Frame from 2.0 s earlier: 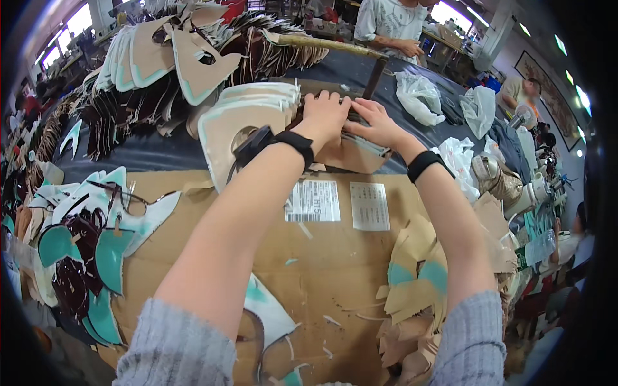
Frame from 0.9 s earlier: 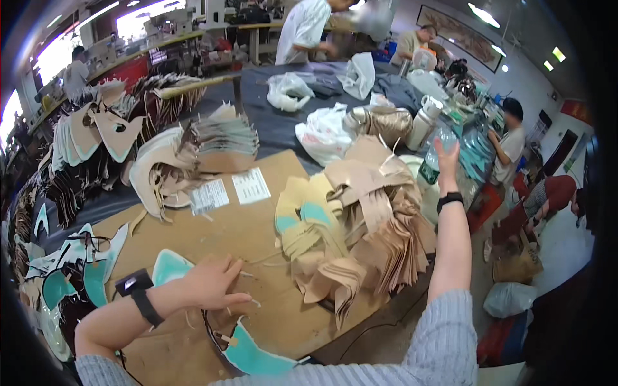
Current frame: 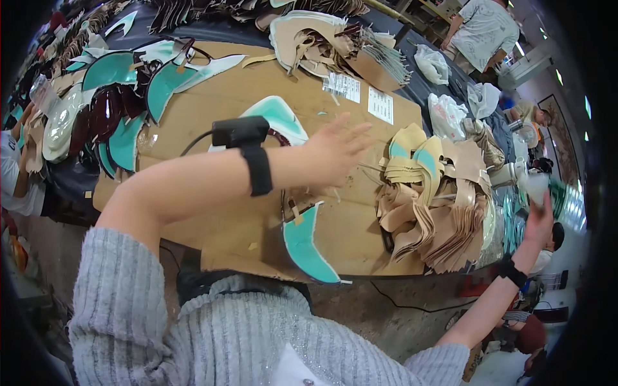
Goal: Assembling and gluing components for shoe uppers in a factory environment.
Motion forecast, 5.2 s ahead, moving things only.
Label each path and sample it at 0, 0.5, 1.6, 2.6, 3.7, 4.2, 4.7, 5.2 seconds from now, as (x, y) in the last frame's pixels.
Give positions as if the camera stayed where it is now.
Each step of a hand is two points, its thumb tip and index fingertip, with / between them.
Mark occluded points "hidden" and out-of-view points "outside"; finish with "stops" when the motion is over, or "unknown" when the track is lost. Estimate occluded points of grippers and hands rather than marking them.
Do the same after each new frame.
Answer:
clear plastic glue bottle with green label: (547, 195) (375, 40) (359, 85) (370, 122) (404, 133) (410, 148) (406, 138) (446, 141)
white and teal shoe upper with burgundy straps: (280, 124) (276, 125) (279, 129) (268, 127) (229, 143) (231, 139) (232, 140) (251, 146)
left hand: (339, 189)/(357, 159) (251, 157)/(253, 119) (266, 201)/(273, 189) (266, 144)/(272, 149) (262, 123)/(270, 119) (265, 133)/(270, 115) (267, 140)/(264, 117) (180, 228)/(165, 181)
right hand: (546, 198)/(544, 192) (342, 50)/(350, 43) (333, 89)/(332, 86) (341, 152)/(321, 111) (318, 122)/(355, 99) (314, 129)/(345, 107) (327, 126)/(382, 100) (399, 131)/(426, 115)

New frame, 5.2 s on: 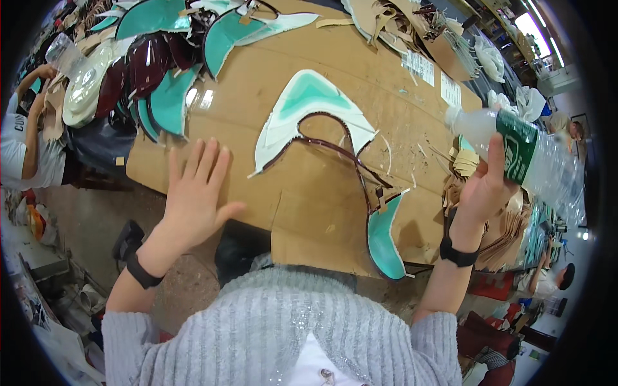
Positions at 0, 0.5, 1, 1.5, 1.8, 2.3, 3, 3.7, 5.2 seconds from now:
clear plastic glue bottle with green label: (521, 152) (378, 22) (327, 91) (334, 65) (353, 60) (387, 57) (398, 33) (425, 89) (482, 121)
white and teal shoe upper with burgundy straps: (314, 106) (314, 106) (314, 106) (314, 106) (314, 106) (314, 106) (314, 106) (314, 106) (329, 109)
left hand: (235, 199)/(222, 144) (239, 238)/(230, 190) (230, 215)/(216, 170) (229, 213)/(218, 170) (249, 220)/(247, 179) (272, 224)/(271, 186) (272, 220)/(276, 188) (263, 215)/(270, 186) (332, 200)/(341, 197)
right hand: (495, 134)/(514, 124) (336, 50)/(352, 29) (282, 141)/(284, 108) (304, 125)/(310, 95) (319, 112)/(323, 86) (345, 101)/(349, 75) (352, 61)/(357, 46) (387, 118)/(396, 92) (466, 112)/(469, 104)

